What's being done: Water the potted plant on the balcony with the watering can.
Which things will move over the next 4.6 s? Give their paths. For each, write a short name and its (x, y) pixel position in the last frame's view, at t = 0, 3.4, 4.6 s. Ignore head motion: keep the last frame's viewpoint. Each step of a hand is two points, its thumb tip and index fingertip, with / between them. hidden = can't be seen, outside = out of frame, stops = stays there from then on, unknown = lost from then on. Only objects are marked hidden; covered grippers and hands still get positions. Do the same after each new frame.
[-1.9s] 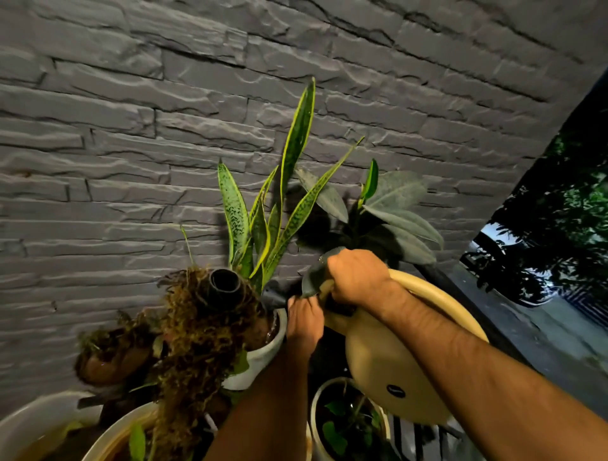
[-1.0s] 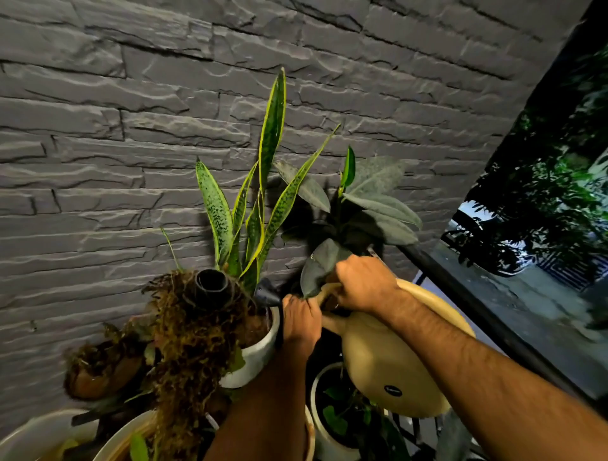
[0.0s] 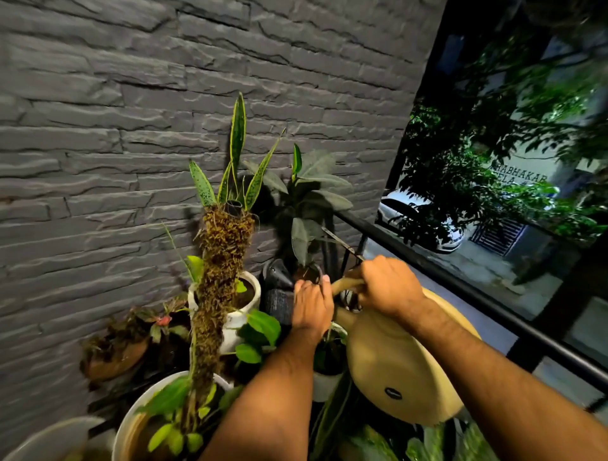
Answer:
smooth beige watering can with black nozzle: (397, 359) (134, 377) (120, 373)
left hand: (320, 293)/(319, 283) (138, 297)/(152, 306) (105, 300)/(112, 311)
right hand: (356, 288)/(358, 274) (120, 274)/(126, 271) (72, 278)/(84, 272)

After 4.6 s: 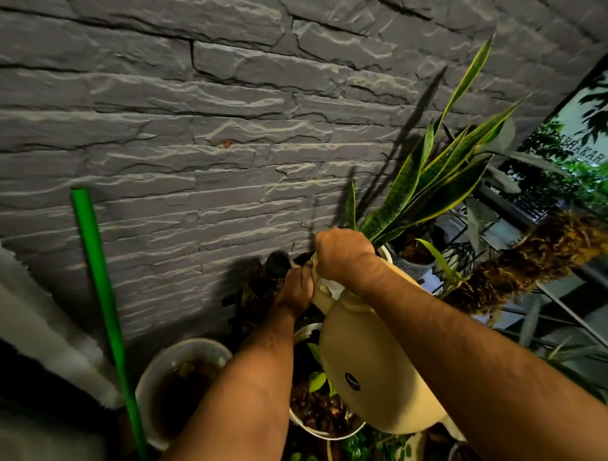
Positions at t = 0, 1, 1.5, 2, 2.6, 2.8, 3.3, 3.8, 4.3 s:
smooth beige watering can with black nozzle: (375, 356) (364, 364) (385, 394) outside outside outside hidden hidden hidden
left hand: (308, 266)/(318, 279) (301, 268)/(305, 276) (325, 289)/(311, 302) (431, 368)/(403, 376) outside outside outside unknown
right hand: (320, 252)/(320, 243) (316, 267)/(323, 260) (350, 309)/(376, 306) (482, 419)/(515, 424) outside outside unknown

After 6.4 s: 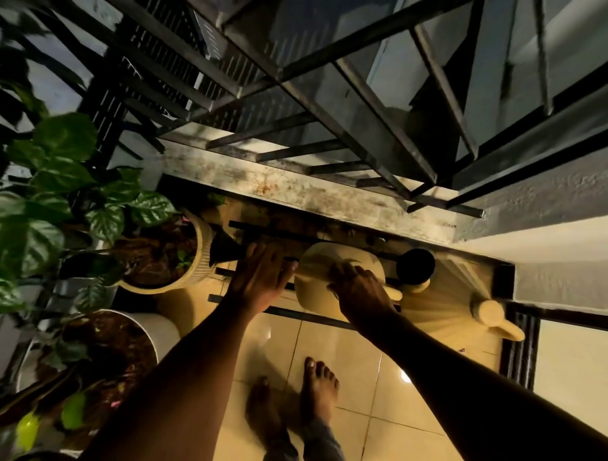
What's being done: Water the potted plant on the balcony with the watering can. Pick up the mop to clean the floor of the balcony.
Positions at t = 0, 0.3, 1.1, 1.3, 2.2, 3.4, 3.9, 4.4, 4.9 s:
left hand: (289, 264)/(281, 256) (272, 263)/(278, 251) (284, 271)/(277, 255) (285, 267)/(270, 248) unknown
right hand: (331, 288)/(330, 272) (320, 287)/(321, 273) (312, 285)/(322, 261) (304, 287)/(320, 252) unknown

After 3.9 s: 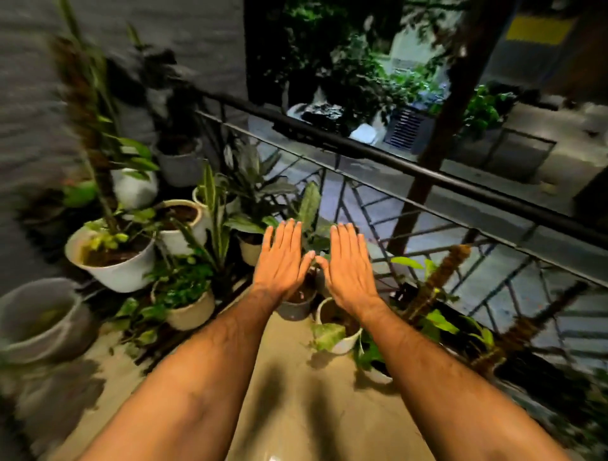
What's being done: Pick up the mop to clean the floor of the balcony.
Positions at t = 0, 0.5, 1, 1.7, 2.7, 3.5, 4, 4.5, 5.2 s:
string mop with green handle: hidden outside outside outside outside outside outside outside (20, 294)
left hand: (308, 253)/(292, 227) (165, 235)/(142, 218) (73, 216)/(38, 205) outside outside outside outside outside outside
right hand: (317, 255)/(336, 232) (173, 233)/(189, 208) (88, 210)/(98, 187) outside outside outside outside outside outside

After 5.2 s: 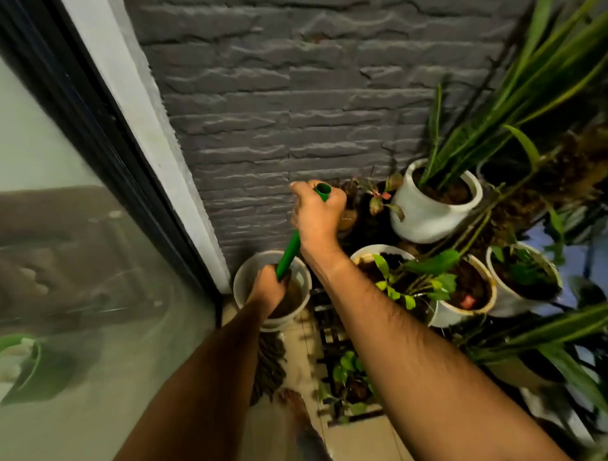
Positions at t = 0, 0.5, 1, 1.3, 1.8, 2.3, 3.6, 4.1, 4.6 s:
string mop with green handle: (283, 268) (339, 369) outside outside outside (369, 448) outside outside outside
left hand: (288, 275)/(284, 278) (338, 360)/(330, 359) (407, 447)/(407, 434) outside outside/(435, 453) (358, 409)/(353, 395) outside unknown
right hand: (290, 185)/(304, 201) (391, 327)/(404, 362) outside outside outside outside outside unknown

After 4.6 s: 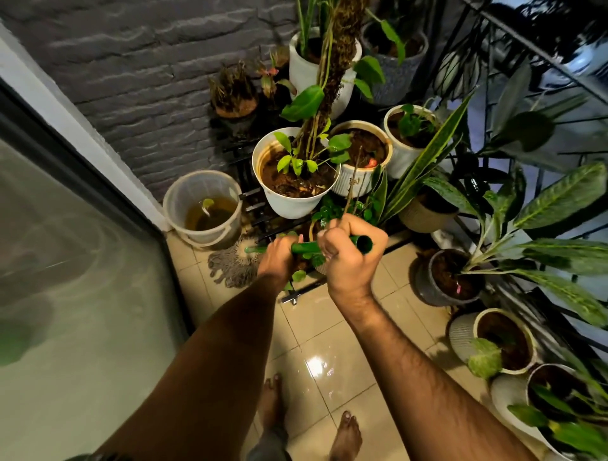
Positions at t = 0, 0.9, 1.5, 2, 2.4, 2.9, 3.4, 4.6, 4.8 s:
string mop with green handle: (295, 248) (344, 355) (389, 402) (324, 326) (318, 317) (408, 433) outside (367, 425) (401, 458)
left hand: (298, 245)/(296, 241) (328, 341)/(323, 332) (360, 375)/(351, 367) (316, 313)/(311, 307) (312, 301)/(309, 303) (377, 394)/(371, 382) outside (332, 393)/(334, 398) (356, 413)/(356, 415)
right hand: (324, 229)/(334, 249) (416, 350)/(444, 381) (486, 402)/(505, 427) (371, 322)/(397, 345) (362, 318)/(388, 341) outside outside outside outside

